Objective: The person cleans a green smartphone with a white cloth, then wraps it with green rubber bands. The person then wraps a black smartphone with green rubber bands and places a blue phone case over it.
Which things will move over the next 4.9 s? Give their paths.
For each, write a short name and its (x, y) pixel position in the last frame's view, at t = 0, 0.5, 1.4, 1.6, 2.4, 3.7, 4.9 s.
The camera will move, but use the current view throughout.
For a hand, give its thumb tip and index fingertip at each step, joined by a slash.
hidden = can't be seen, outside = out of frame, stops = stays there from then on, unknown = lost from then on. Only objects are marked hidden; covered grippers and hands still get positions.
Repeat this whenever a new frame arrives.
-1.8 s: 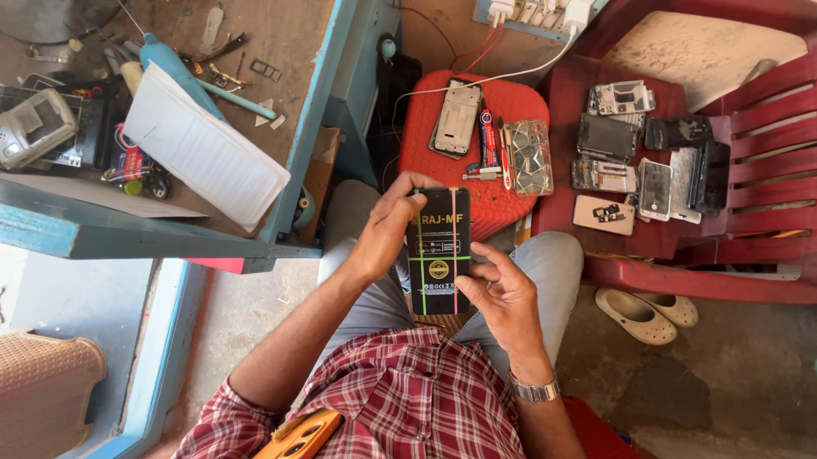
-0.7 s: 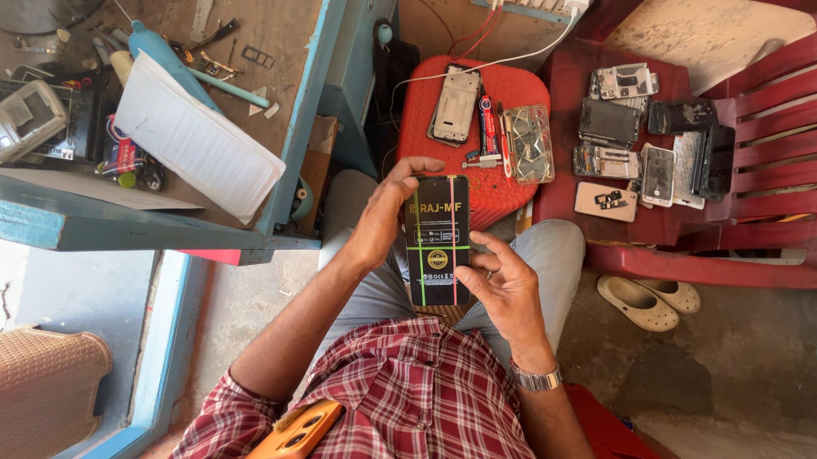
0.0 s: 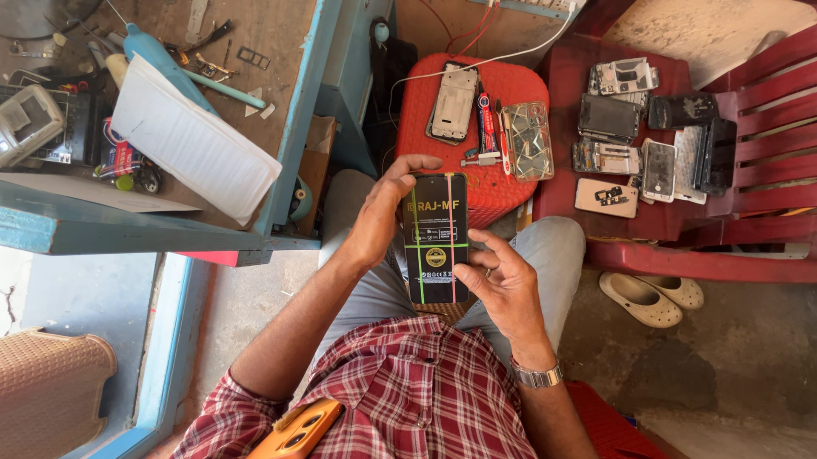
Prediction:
green smartphone with printed screen film: (437, 238) (436, 238) (437, 217) (441, 212) (393, 217) (431, 232) (413, 260)
left hand: (405, 180)/(436, 164) (407, 180)/(434, 164) (406, 151)/(423, 158) (397, 163)/(411, 157) (389, 205)/(398, 189) (429, 246)/(443, 215) (442, 240)/(440, 249)
right hand: (458, 270)/(469, 234) (456, 270)/(470, 232) (464, 261)/(457, 236) (462, 258)/(459, 233) (473, 188)/(476, 184) (466, 254)/(448, 244) (472, 274)/(470, 270)

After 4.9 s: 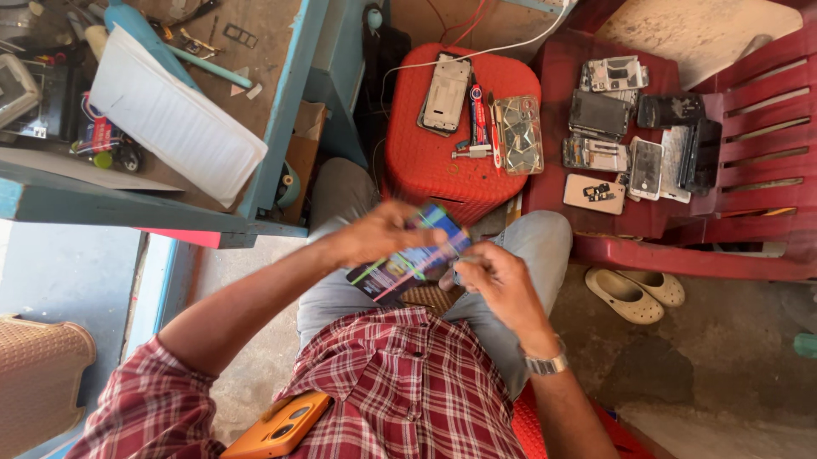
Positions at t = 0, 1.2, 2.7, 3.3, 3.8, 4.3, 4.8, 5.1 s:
green smartphone with printed screen film: (408, 255) (417, 252) (406, 240) (424, 225) (416, 276) (395, 235) (395, 232) (411, 241)
green rubber band: (457, 259) (474, 239) hidden hidden hidden hidden hidden hidden
left hand: (438, 236)/(435, 245) (424, 242)/(435, 234) (411, 188)/(424, 184) (401, 182)/(416, 175) (425, 284)/(430, 263) (397, 225)/(409, 212) (396, 218)/(402, 179) (424, 237)/(433, 216)
right hand: (466, 271)/(464, 267) (539, 235)/(529, 245) (411, 303)/(408, 288) (450, 272)/(438, 273) (453, 263)/(453, 266) (455, 180)/(455, 179) (461, 187)/(464, 187) (448, 229)/(453, 222)

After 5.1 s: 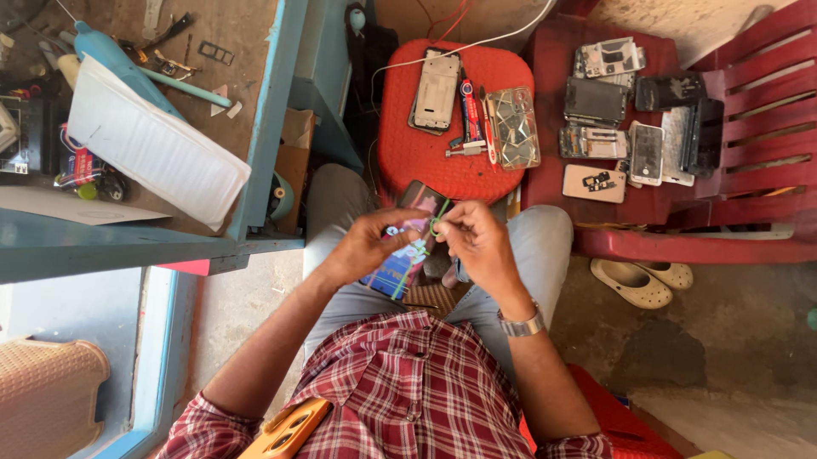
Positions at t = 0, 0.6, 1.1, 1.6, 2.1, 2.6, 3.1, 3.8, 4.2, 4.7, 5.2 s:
green smartphone with printed screen film: (406, 242) (407, 254) (418, 249) (424, 258) (394, 286) (396, 247) (402, 228) (402, 218) (403, 224) (404, 230) (399, 221)
green rubber band: (437, 229) (433, 272) hidden hidden hidden (325, 100) outside outside stops
pink-red rubber band: hidden hidden hidden hidden hidden hidden hidden hidden outside outside (423, 140)
left hand: (418, 238)/(427, 216) (419, 252)/(419, 244) (418, 261)/(422, 193) (421, 270)/(426, 239) (409, 285)/(422, 239) (400, 229)/(408, 207) (399, 209)/(410, 192) (396, 201)/(408, 188) (399, 200)/(411, 185) (402, 210)/(411, 196) (405, 207)/(405, 169)
right hand: (443, 228)/(448, 220) (447, 272)/(436, 265) (442, 268)/(459, 222) (442, 273)/(435, 275) (448, 249)/(444, 248) (350, 101)/(352, 93) outside outside outside outside (431, 141)/(428, 136)

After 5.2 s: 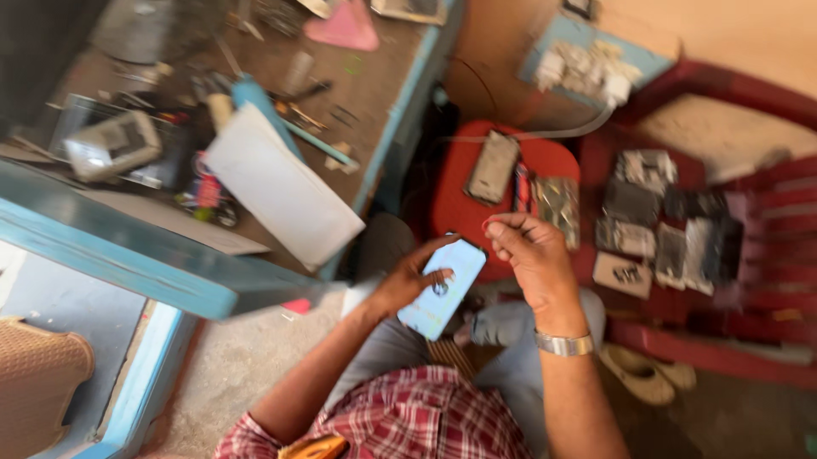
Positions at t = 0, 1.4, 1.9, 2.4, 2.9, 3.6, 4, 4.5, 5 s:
green smartphone with printed screen film: (443, 287) (473, 309) (483, 300) (504, 308) (492, 299) (481, 294) (469, 292) (473, 290) (479, 283)
pink-red rubber band: (488, 224) (503, 315) (517, 310) (522, 310) (528, 311) hidden hidden hidden hidden
left hand: (452, 276)/(456, 240) (497, 315)/(510, 289) (526, 315)/(513, 307) (519, 319)/(516, 306) (511, 307)/(494, 294) (493, 308)/(519, 287) (488, 305)/(494, 293) (484, 299)/(501, 284) (493, 297)/(512, 276)
right hand: (495, 227)/(491, 221) (500, 321)/(493, 324) (516, 314)/(506, 314) (617, 339)/(610, 358) (534, 329)/(534, 326) (517, 325)/(533, 289) (515, 310)/(525, 294) (521, 318)/(536, 286) (528, 326)/(537, 318)

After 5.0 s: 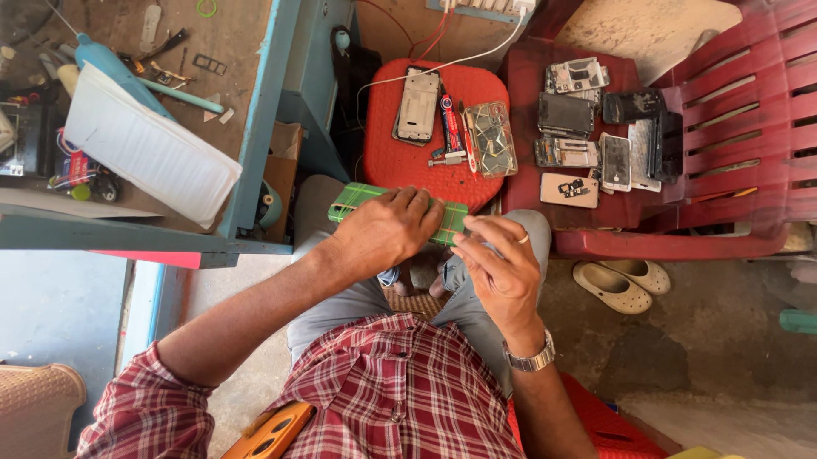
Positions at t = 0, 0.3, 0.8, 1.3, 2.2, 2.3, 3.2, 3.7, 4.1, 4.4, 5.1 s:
green smartphone with printed screen film: (398, 214) (397, 219) (394, 216) (397, 215) (408, 216) (419, 221) (417, 247) (414, 235) (411, 234) (413, 257) (406, 235)
pink-red rubber band: hidden hidden hidden hidden hidden hidden hidden (463, 227) (461, 226) (467, 268) (429, 284)
left hand: (419, 227)/(433, 201) (415, 231)/(431, 206) (415, 230)/(431, 203) (417, 231)/(431, 206) (426, 236)/(450, 207) (403, 229)/(430, 202) (385, 239)/(397, 225) (396, 245)/(410, 226) (396, 246)/(406, 228) (403, 252)/(414, 239) (363, 168)/(382, 181)
right hand: (456, 246)/(458, 234) (460, 248)/(457, 237) (480, 247)/(503, 247) (449, 258)/(455, 243) (472, 238)/(454, 220) (474, 237)/(459, 228) (454, 292)/(465, 267) (458, 263)/(484, 212) (458, 258)/(480, 215) (474, 246)/(460, 227) (419, 283)/(437, 253)

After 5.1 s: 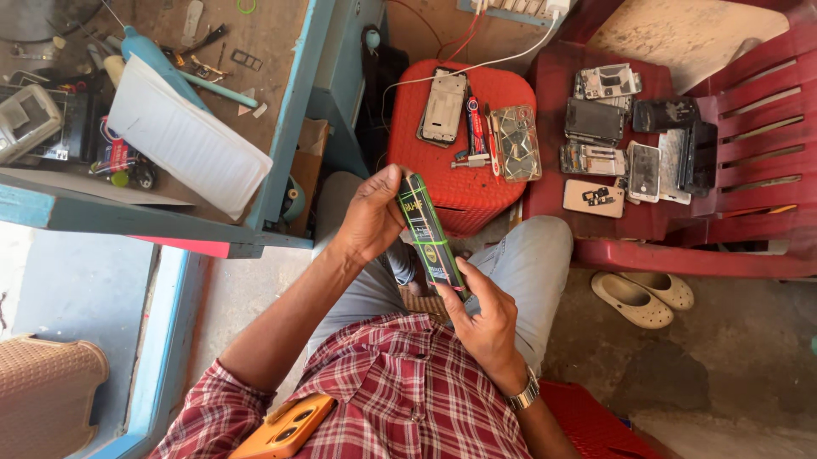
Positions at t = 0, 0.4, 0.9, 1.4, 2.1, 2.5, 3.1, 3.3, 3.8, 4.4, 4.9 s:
green smartphone with printed screen film: (430, 237) (439, 235) (434, 238) (433, 241) (443, 243) (471, 241) (479, 245) (477, 248) (465, 254) (455, 263) (453, 263)
left hand: (391, 169)/(409, 182) (413, 193)/(422, 183) (413, 194)/(421, 186) (417, 195)/(422, 188) (444, 255)/(448, 235) (421, 263)/(428, 246) (420, 276)/(428, 261) (415, 279)/(425, 270) (431, 296)/(446, 269) stops
right hand: (440, 286)/(460, 257) (458, 278)/(466, 254) (452, 277)/(462, 250) (454, 273)/(462, 245) (470, 257)/(463, 241) (511, 247)/(510, 233) (515, 252)/(513, 242) (517, 256)/(513, 245) (508, 263)/(497, 251) (468, 280)/(470, 265) (469, 282)/(464, 268)

